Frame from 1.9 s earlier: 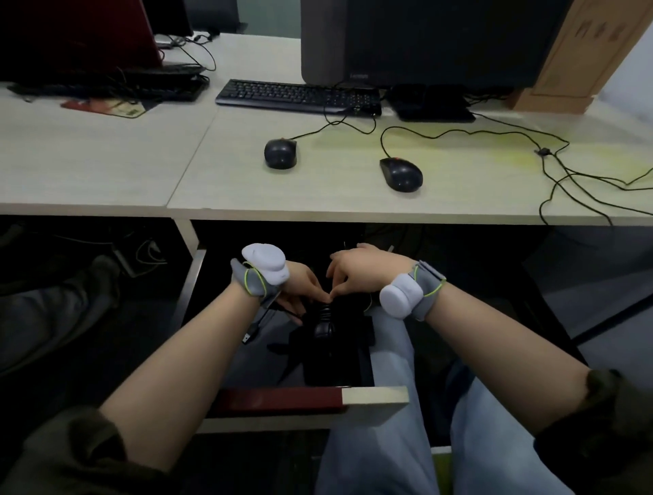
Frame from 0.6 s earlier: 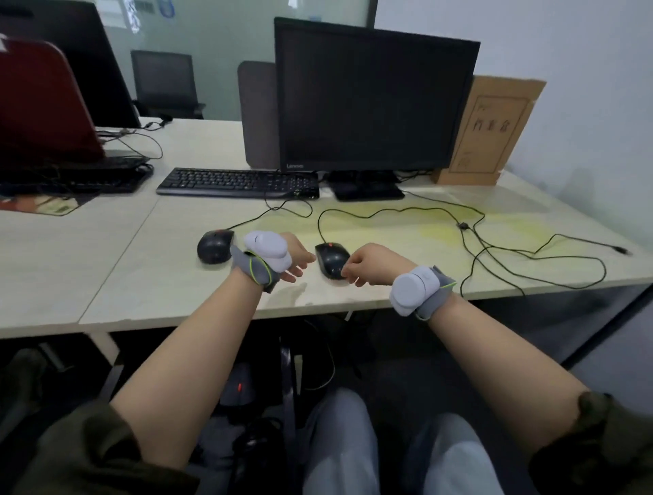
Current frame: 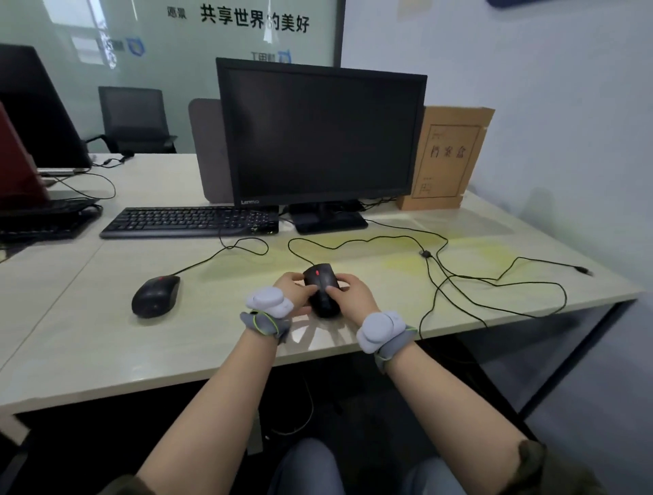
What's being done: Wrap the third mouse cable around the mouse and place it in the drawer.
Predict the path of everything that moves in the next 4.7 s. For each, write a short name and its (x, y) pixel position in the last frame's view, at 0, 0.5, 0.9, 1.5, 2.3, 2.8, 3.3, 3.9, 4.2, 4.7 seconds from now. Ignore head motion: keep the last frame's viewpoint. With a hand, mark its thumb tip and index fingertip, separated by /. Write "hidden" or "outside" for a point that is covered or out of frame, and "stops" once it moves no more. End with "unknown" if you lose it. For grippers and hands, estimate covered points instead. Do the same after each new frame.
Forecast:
black wired mouse with red wheel: (322, 289) (386, 259) (426, 214) (394, 199) (436, 234) (370, 218) (422, 274) (387, 205) (390, 232) (428, 250)
left hand: (314, 288)/(302, 280) (357, 205)/(375, 213) (401, 223)/(407, 228) (381, 208)/(386, 195) (401, 233)/(412, 226) (365, 219)/(359, 208) (392, 267)/(412, 259) (366, 209)/(376, 203) (377, 231)/(377, 218) (398, 240)/(412, 223)
right hand: (329, 290)/(333, 278) (411, 269)/(382, 250) (425, 228)/(422, 212) (397, 270)/(387, 272) (439, 227)/(437, 223) (399, 263)/(387, 272) (428, 221)/(436, 221) (406, 266)/(397, 277) (419, 248)/(407, 254) (442, 224)/(436, 219)

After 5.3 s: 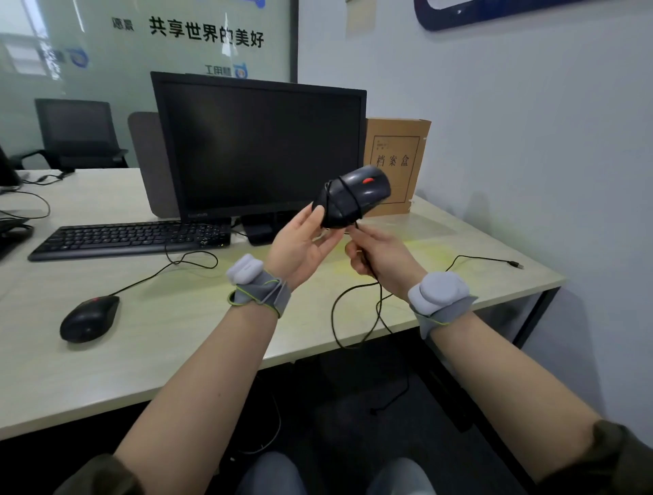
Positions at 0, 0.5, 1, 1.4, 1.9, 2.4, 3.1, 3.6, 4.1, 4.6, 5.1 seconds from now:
black wired mouse with red wheel: (353, 196) (339, 235) (382, 270) (391, 194) (345, 219) (387, 280) (340, 224) (372, 249) (397, 221) (337, 231) (387, 284)
left hand: (322, 209)/(332, 199) (326, 234)/(325, 214) (353, 254)/(369, 240) (350, 206)/(368, 199) (336, 222)/(332, 197) (357, 262)/(378, 244) (328, 225)/(319, 216) (350, 242)/(355, 229) (353, 224)/(371, 214) (324, 232)/(316, 225) (358, 272)/(371, 258)
right hand: (351, 230)/(342, 234) (369, 247)/(350, 239) (384, 237)/(380, 235) (382, 219)/(381, 232) (371, 268)/(370, 275) (378, 228)/(385, 228) (353, 267)/(349, 279) (383, 227)/(388, 226) (392, 226)/(389, 228) (354, 266)/(355, 277) (377, 238)/(389, 238)

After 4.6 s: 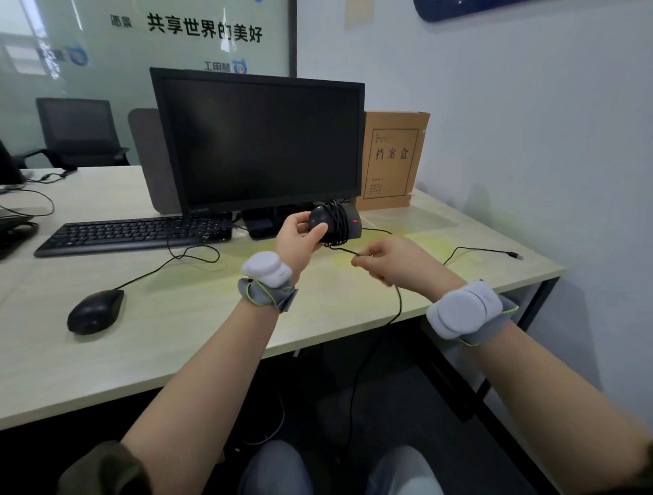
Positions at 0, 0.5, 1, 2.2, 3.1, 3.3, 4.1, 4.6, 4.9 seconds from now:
black wired mouse with red wheel: (336, 223) (385, 273) (353, 192) (367, 207) (309, 251) (273, 294) outside outside outside
left hand: (323, 224)/(315, 217) (355, 261)/(369, 248) (331, 204)/(334, 195) (329, 215)/(344, 210) (298, 242)/(297, 234) (273, 269)/(277, 264) (79, 439)/(95, 436) (40, 442)/(55, 435) (36, 440)/(49, 434)
right hand: (352, 256)/(353, 266) (373, 228)/(385, 227) (357, 242)/(349, 265) (367, 244)/(355, 250) (331, 282)/(316, 273) (303, 289)/(299, 287) (108, 467)/(115, 451) (64, 476)/(72, 468) (56, 475)/(63, 469)

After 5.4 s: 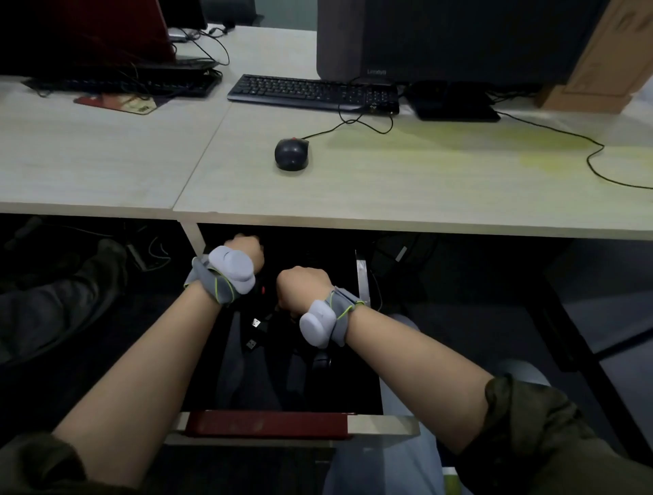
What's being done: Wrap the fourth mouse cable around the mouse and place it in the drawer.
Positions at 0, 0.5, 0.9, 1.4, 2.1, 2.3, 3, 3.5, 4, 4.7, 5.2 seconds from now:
black wired mouse with red wheel: (292, 153) (292, 153) (296, 150) (436, 132) outside outside outside outside outside outside (641, 15)
left hand: (253, 251)/(250, 252) (294, 153)/(286, 168) (315, 154)/(286, 142) (442, 146)/(414, 101) outside outside (584, 164)/(571, 138) outside outside outside/(647, 100) (624, 42)/(624, 32)
right hand: (281, 294)/(285, 290) (315, 200)/(326, 216) (403, 161)/(401, 176) (460, 123)/(431, 148) outside outside outside outside outside outside (587, 164)/(574, 176)

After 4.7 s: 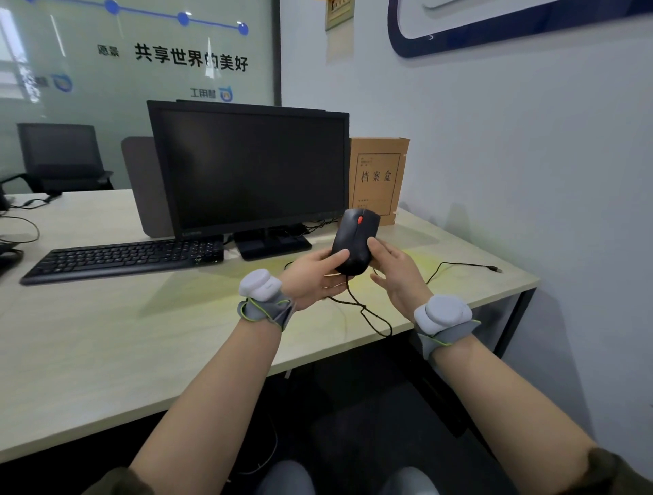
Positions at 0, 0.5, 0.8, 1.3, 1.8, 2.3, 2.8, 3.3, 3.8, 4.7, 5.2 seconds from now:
black wired mouse with red wheel: (355, 241) (319, 209) (299, 215) (308, 216) (347, 234) (311, 242) (368, 289) (346, 246) (332, 279) (329, 262) (316, 243)
left hand: (347, 253)/(352, 252) (316, 225)/(315, 218) (291, 226)/(281, 220) (294, 228)/(299, 227) (333, 240)/(327, 227) (300, 244)/(291, 229) (339, 274)/(355, 264) (328, 241)/(324, 231) (321, 270)/(324, 253) (322, 254)/(318, 241) (307, 242)/(297, 229)
right hand: (367, 239)/(361, 238) (333, 301)/(328, 313) (375, 298)/(375, 305) (397, 257)/(390, 255) (335, 273)/(334, 268) (374, 259)/(368, 266) (382, 244)/(378, 247) (346, 298)/(337, 300) (363, 249)/(357, 267) (346, 305)/(333, 305) (359, 266)/(352, 266)

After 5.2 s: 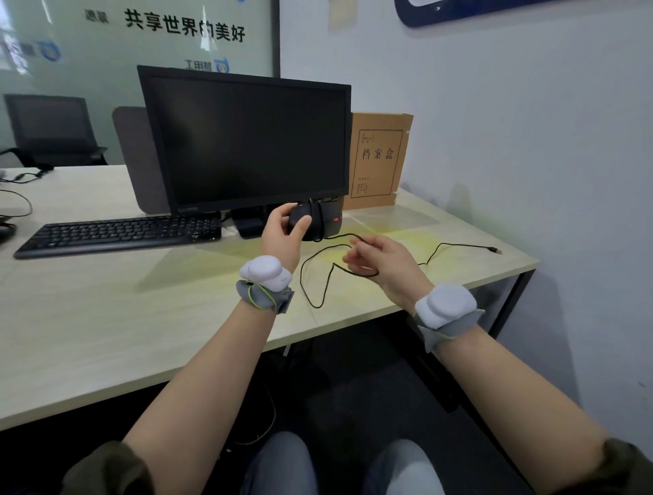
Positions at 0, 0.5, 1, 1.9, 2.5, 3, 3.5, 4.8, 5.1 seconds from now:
black wired mouse with red wheel: (315, 218) (320, 243) (369, 274) (352, 263) (353, 214) (339, 242) (379, 275) (373, 287) (380, 237)
left hand: (306, 216)/(296, 204) (313, 233)/(309, 223) (336, 254)/(355, 244) (337, 254)/(338, 242) (329, 217)/(334, 213) (330, 237)/(321, 225) (348, 256)/(366, 246) (347, 264)/(363, 261) (344, 240)/(362, 235)
right hand: (359, 242)/(352, 242) (334, 262)/(332, 260) (367, 241)/(356, 240) (357, 244)/(364, 246) (351, 255)/(340, 254) (342, 248)/(341, 264) (372, 235)/(373, 241) (373, 248)/(379, 250) (383, 253)/(388, 258)

